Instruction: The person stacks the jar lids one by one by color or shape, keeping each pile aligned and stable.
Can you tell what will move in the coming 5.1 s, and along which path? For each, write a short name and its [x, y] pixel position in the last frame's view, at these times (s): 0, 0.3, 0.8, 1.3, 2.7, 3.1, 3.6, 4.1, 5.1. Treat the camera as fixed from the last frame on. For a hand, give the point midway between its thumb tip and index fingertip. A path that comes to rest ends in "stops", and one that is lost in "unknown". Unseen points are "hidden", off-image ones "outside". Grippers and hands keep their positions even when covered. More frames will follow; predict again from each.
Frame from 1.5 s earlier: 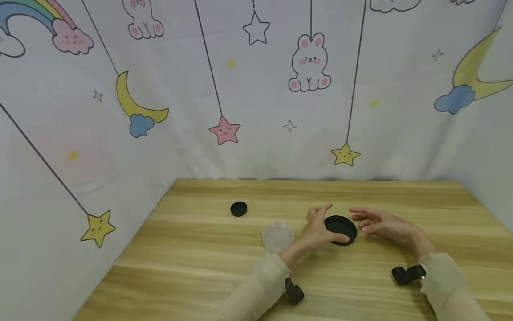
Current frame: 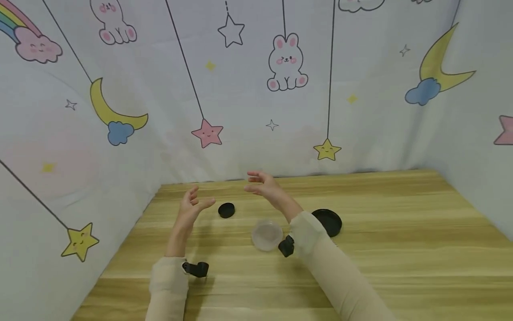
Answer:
small black jar lid: [227, 210] [227, 210] [227, 210] [227, 210] [230, 209] [234, 204] [241, 200] [263, 193] [316, 207]
left hand: [203, 191] [204, 195] [208, 203] [212, 208] [223, 208] [228, 204] [234, 199] [256, 192] [310, 206]
right hand: [243, 179] [235, 187] [233, 194] [237, 202] [236, 206] [237, 202] [242, 198] [264, 192] [316, 205]

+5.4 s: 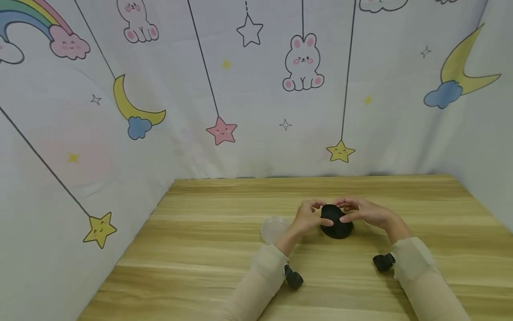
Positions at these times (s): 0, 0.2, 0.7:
small black jar lid: [331, 213] [332, 214] [338, 220]

